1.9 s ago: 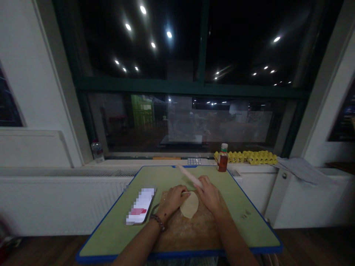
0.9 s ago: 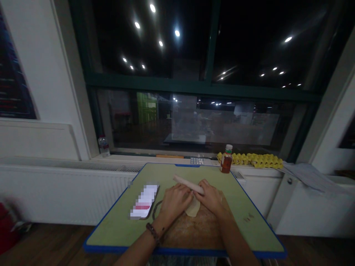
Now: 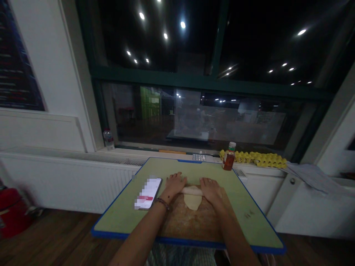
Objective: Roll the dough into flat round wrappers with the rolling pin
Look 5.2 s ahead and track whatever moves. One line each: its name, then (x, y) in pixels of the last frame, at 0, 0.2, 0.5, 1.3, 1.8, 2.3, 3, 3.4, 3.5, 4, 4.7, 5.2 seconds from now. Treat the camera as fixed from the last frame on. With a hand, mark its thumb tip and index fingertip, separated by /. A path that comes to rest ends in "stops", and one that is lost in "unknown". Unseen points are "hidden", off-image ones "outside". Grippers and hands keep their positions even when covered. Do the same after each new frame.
wooden rolling pin: (193, 191) (193, 192) (194, 195) (194, 193) (196, 199) (196, 197) (197, 205) (196, 197) (195, 196) (196, 206) (194, 197) (196, 208)
left hand: (186, 179)/(183, 175) (185, 183)/(183, 180) (186, 187)/(184, 183) (186, 186)/(185, 180) (188, 193)/(187, 186) (191, 187)/(188, 178) (192, 196)/(188, 184) (190, 186)/(187, 176) (190, 187)/(188, 177) (193, 200)/(193, 189) (191, 187)/(189, 179) (194, 206)/(197, 193)
right hand: (203, 186)/(200, 182) (203, 187)/(200, 184) (203, 188)/(202, 186) (201, 187)/(197, 181) (205, 190)/(200, 186) (199, 184)/(199, 178) (201, 195)/(199, 187) (197, 186)/(196, 179) (196, 186)/(196, 179) (201, 198)/(197, 189) (196, 185)/(195, 178) (201, 202)/(196, 192)

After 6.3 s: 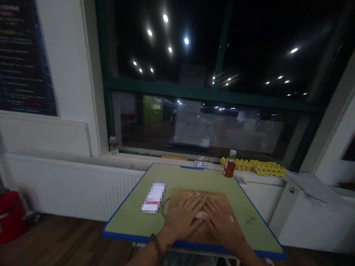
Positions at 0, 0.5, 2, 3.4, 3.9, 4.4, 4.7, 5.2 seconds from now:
wooden rolling pin: (202, 216) (213, 197) (217, 204) (199, 204) (200, 213) (200, 203) (200, 210) (198, 209)
left hand: (201, 218)/(205, 200) (188, 184)/(188, 175) (193, 211)/(191, 200) (192, 189)/(188, 185) (194, 201)/(192, 192) (194, 187)/(191, 181) (195, 198)/(194, 191) (194, 197)/(193, 190)
right hand: (206, 217)/(200, 203) (223, 210)/(222, 205) (221, 212)/(226, 217) (207, 191)/(206, 188) (215, 212)/(209, 201) (211, 196)/(208, 188) (212, 208)/(207, 198) (208, 203)/(204, 197)

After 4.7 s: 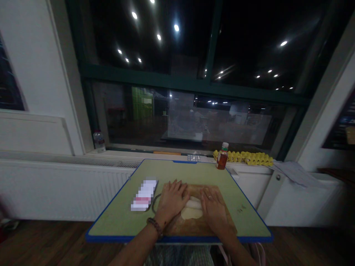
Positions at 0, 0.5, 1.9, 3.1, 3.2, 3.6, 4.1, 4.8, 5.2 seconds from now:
right hand: (205, 202)/(200, 192) (201, 197)/(197, 191) (194, 191)/(192, 188) (195, 192)/(193, 185) (196, 194)/(194, 186) (193, 189)/(192, 183) (193, 186)/(195, 181) unknown

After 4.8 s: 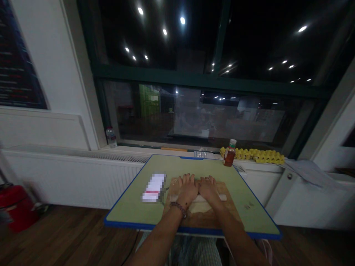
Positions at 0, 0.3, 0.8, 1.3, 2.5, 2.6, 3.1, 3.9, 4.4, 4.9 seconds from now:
wooden rolling pin: (199, 198) (199, 201) (199, 204) (198, 200) (199, 209) (198, 206) (198, 205) (196, 198) (197, 205) (198, 194)
left hand: (194, 183)/(193, 177) (196, 185)/(196, 179) (197, 189)/(196, 184) (196, 185)/(194, 179) (197, 195)/(199, 187) (196, 192)/(197, 184) (195, 191)/(195, 183) (193, 182)/(191, 175) (194, 190)/(196, 184) (193, 178)/(191, 171)

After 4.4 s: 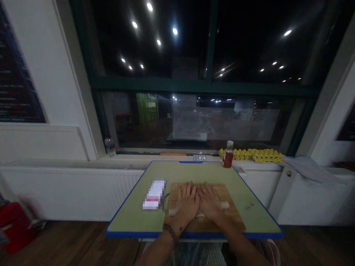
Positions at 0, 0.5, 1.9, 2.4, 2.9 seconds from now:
wooden rolling pin: (199, 208) (199, 197) (204, 176) (204, 178) (198, 182)
flat piece of dough: (200, 211) (200, 211) (202, 204) (199, 200) (199, 202)
left hand: (195, 194)/(197, 187) (193, 181)/(191, 174) (200, 199)/(197, 192) (197, 190)/(198, 193) (195, 192)/(196, 194)
right hand: (198, 196)/(195, 188) (197, 179)/(196, 175) (207, 182)/(209, 180) (207, 182)/(209, 180) (204, 187)/(205, 184)

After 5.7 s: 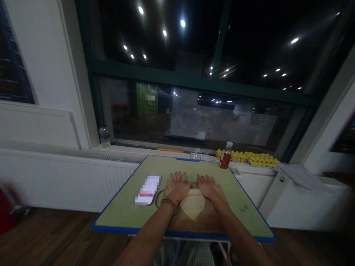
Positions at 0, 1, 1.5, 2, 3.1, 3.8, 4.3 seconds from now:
wooden rolling pin: (193, 191) (193, 194) (193, 193) (192, 191) (192, 200) (192, 199) (193, 197)
left hand: (188, 184)/(189, 180) (191, 187)/(191, 181) (189, 186)/(188, 182) (190, 185)/(189, 180) (190, 198)/(188, 189) (190, 197)/(189, 186) (190, 189)/(186, 183)
right hand: (200, 182)/(196, 177) (201, 187)/(196, 182) (201, 186)/(197, 181) (198, 184)/(196, 181) (202, 197)/(197, 187) (201, 196)/(197, 186) (198, 184)/(197, 176)

